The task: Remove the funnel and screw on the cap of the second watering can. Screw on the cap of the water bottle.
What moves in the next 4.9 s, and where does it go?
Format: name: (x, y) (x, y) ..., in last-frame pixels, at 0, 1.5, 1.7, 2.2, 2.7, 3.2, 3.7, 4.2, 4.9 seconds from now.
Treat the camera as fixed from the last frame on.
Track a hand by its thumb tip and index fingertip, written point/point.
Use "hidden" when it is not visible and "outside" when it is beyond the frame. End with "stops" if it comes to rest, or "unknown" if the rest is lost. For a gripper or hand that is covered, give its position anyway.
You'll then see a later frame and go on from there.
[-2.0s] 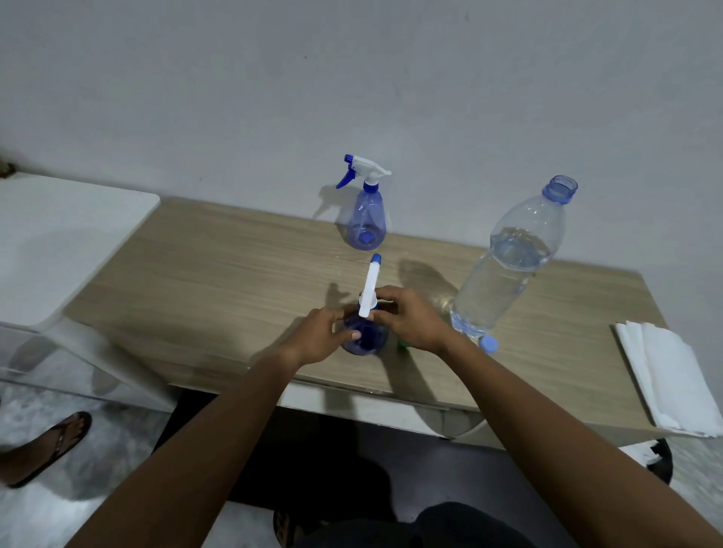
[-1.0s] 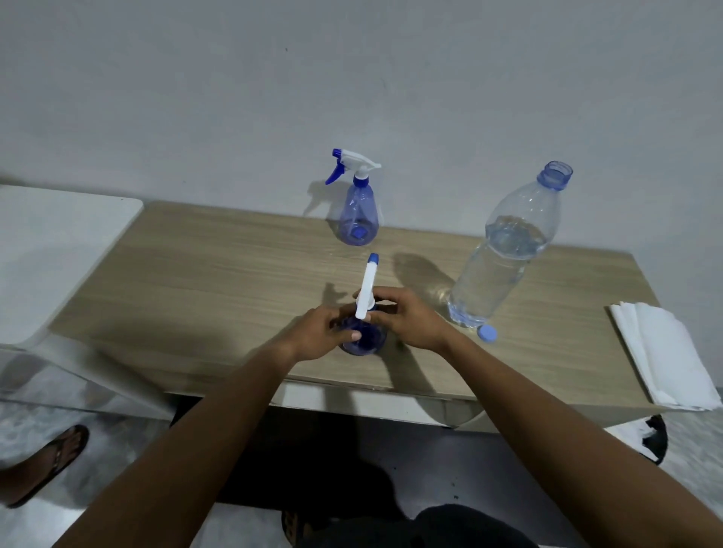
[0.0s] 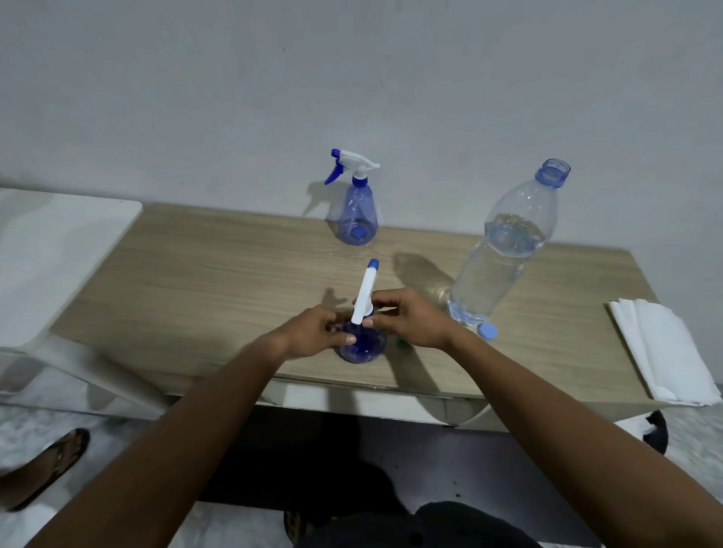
round blue spray bottle: (361, 334) (341, 347) (344, 344) (348, 349) (347, 345) (357, 322) (395, 239) (399, 224) (409, 210)
left hand: (354, 341)/(365, 329) (344, 340)/(347, 340) (345, 336)/(347, 336) (347, 343)/(347, 345) (347, 338)/(347, 340) (350, 327)/(355, 315) (397, 263)/(387, 240) (391, 243)/(387, 227) (385, 261)/(385, 243)
right hand: (366, 320)/(358, 308) (337, 306)/(339, 300) (339, 301)/(342, 298) (340, 304)/(344, 312) (338, 302)/(342, 303) (352, 289)/(369, 278) (398, 244)/(407, 233) (403, 236)/(409, 223) (403, 247)/(410, 226)

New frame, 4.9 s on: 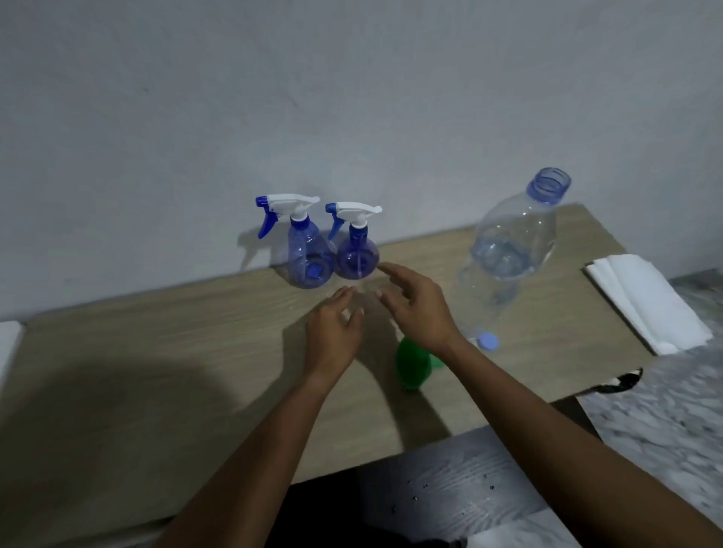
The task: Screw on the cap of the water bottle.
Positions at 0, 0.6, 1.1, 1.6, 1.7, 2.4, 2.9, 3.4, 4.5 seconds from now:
large clear plastic water bottle: (503, 258) (503, 258) (502, 264) (526, 278) (529, 280) (515, 279) stops
light blue bottle cap: (488, 341) (488, 341) (492, 343) (580, 210) (596, 178) (554, 174) (550, 180) (555, 181) (571, 186)
left hand: (361, 309)/(354, 287) (540, 307)/(464, 244) (527, 292)/(496, 259) (573, 274)/(474, 197) (579, 256)/(488, 185) (539, 239)/(506, 192) (536, 237)/(495, 193) (525, 241)/(500, 194) (531, 243)/(491, 197)
right hand: (378, 290)/(377, 262) (496, 355)/(502, 332) (496, 349)/(494, 342) (588, 219)/(581, 220) (610, 185)/(593, 184) (569, 176)/(545, 173) (558, 187)/(531, 168) (544, 192)/(536, 176) (566, 190)/(534, 186)

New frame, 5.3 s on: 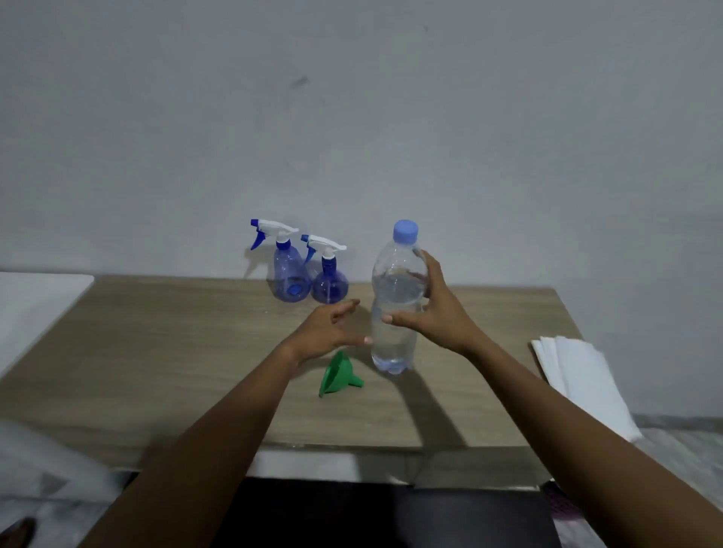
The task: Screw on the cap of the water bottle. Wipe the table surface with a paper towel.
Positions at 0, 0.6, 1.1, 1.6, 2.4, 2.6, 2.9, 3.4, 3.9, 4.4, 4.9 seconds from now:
large clear plastic water bottle: (398, 303) (398, 296) (398, 289) (417, 244) (410, 232) stops
light blue bottle cap: (406, 230) (405, 230) (405, 224) (427, 183) (418, 172) stops
green plastic funnel: (339, 375) (345, 372) (343, 331) (370, 289) stops
left hand: (373, 347)/(358, 303) (335, 402)/(350, 345) (353, 347)/(342, 325) (379, 293)/(361, 290) (380, 290)/(363, 287) (382, 299)/(366, 288) (444, 340)/(432, 323) (576, 393)/(565, 365) (573, 400)/(552, 363) (578, 397)/(560, 369) (576, 399)/(560, 370)
right hand: (384, 321)/(410, 253) (381, 320)/(402, 287) (378, 327)/(405, 282) (397, 271)/(424, 241) (391, 263)/(417, 233) (402, 286)/(435, 256) (485, 333)/(497, 318) (623, 395)/(629, 396) (609, 380)/(602, 385) (619, 373)/(614, 369) (624, 375)/(620, 376)

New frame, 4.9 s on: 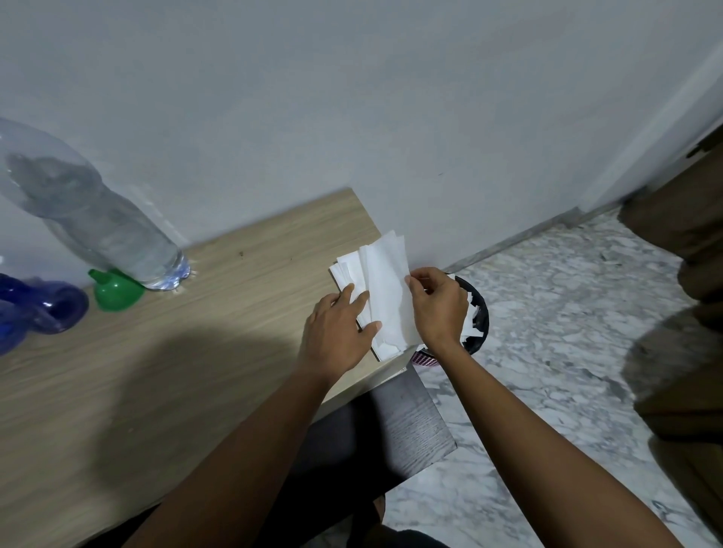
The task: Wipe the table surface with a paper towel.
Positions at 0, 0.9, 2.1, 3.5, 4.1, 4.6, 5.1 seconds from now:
white paper towel sheet: (390, 290) (388, 296) (427, 329) outside outside outside (19, 396)
left hand: (376, 320)/(362, 291) (377, 320)/(362, 291) (346, 305)/(352, 284) outside outside outside outside
right hand: (412, 276)/(411, 277) (411, 283)/(406, 283) (420, 300)/(425, 300) outside outside outside/(6, 364) (46, 410)/(45, 387)

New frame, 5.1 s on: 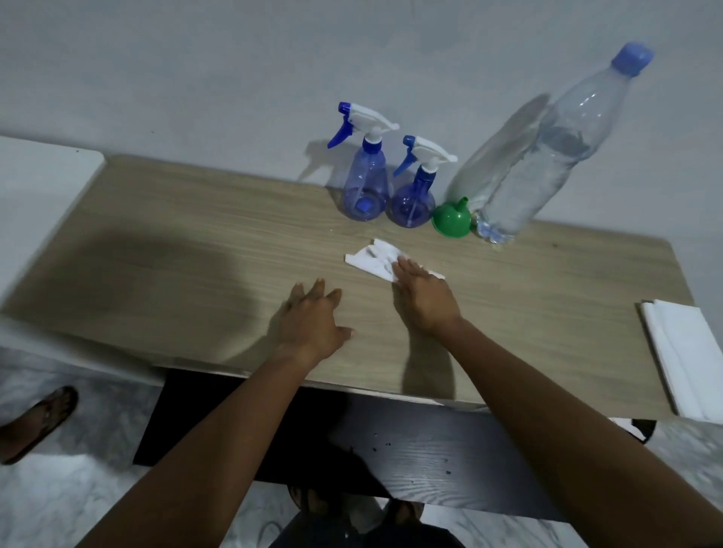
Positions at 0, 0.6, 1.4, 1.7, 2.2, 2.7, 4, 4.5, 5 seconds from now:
white paper towel sheet: (384, 261) (442, 244) (444, 250) (442, 300) (433, 347) (363, 355) (325, 347) (234, 297) (349, 231)
left hand: (357, 330)/(337, 288) (398, 357)/(382, 297) (399, 359)/(383, 298) (400, 359)/(382, 298) (397, 361)/(378, 305) (310, 369)/(298, 334) (298, 370)/(280, 325) (259, 359)/(223, 319) (326, 310)/(312, 269)
right hand: (398, 282)/(393, 264) (439, 270)/(442, 249) (439, 274)/(440, 254) (436, 330)/(429, 302) (449, 381)/(429, 359) (372, 351)/(358, 355) (329, 380)/(322, 342) (250, 321)/(232, 295) (346, 254)/(350, 230)

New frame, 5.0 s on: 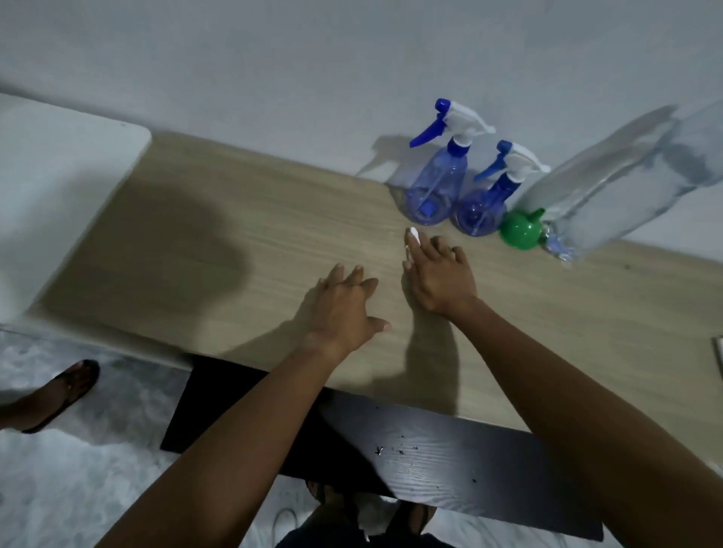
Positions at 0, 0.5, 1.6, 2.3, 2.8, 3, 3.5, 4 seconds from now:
white paper towel sheet: (413, 237) (440, 250) (623, 305) (711, 404) outside outside outside hidden
left hand: (391, 324)/(374, 276) (394, 323)/(378, 273) (579, 401)/(558, 336) (636, 407)/(621, 357) outside outside outside outside
right hand: (409, 262)/(412, 235) (434, 276)/(439, 246) (627, 322)/(612, 313) (720, 423)/(710, 411) outside outside outside outside

